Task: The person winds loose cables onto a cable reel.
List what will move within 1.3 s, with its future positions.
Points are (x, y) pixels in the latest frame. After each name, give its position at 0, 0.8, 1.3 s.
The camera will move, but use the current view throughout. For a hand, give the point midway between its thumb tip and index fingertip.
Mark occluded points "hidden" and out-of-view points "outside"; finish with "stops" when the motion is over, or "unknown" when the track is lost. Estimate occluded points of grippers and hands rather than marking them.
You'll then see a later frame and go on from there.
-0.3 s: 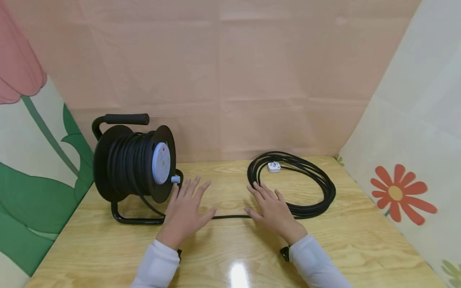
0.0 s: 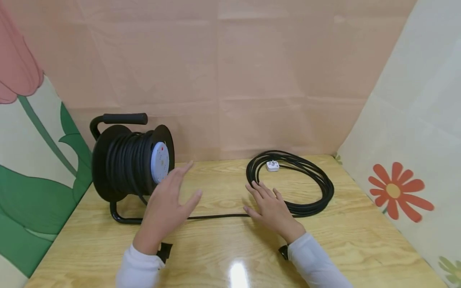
left hand: (210, 176) (127, 126) (124, 110)

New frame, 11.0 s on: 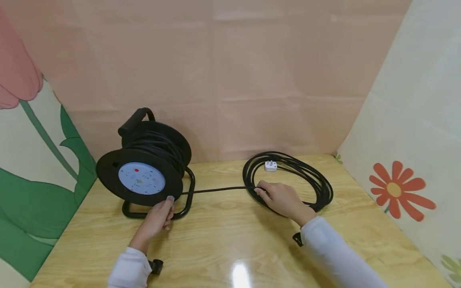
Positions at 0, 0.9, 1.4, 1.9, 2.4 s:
left hand: (184, 204) (175, 206) (166, 206) (160, 206) (150, 203)
right hand: (268, 193) (281, 198) (302, 191) (302, 180) (295, 165)

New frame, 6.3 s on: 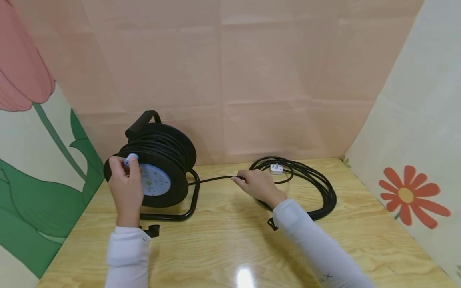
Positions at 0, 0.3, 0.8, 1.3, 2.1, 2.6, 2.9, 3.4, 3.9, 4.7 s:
left hand: (142, 160) (147, 161) (162, 166) (175, 171) (190, 178) (195, 195) (193, 200) (191, 204) (188, 207) (184, 212)
right hand: (246, 180) (243, 180) (239, 176) (238, 178) (235, 184) (233, 188) (230, 188) (233, 189) (238, 187) (246, 186)

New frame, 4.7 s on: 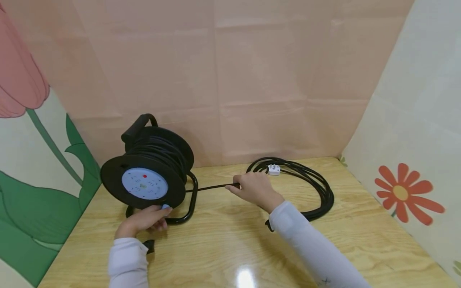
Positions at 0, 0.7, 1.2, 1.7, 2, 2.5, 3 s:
left hand: (182, 215) (175, 214) (174, 214) (172, 214) (167, 214) (158, 211) (157, 211)
right hand: (244, 187) (260, 191) (275, 185) (287, 173) (285, 174) (283, 171) (287, 170)

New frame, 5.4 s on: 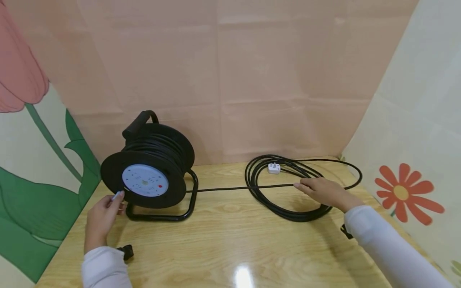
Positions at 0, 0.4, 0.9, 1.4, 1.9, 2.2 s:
left hand: (135, 197) (134, 198) (129, 192) (124, 185) (118, 181) unknown
right hand: (308, 189) (314, 182) (313, 179) (304, 169) (296, 174) unknown

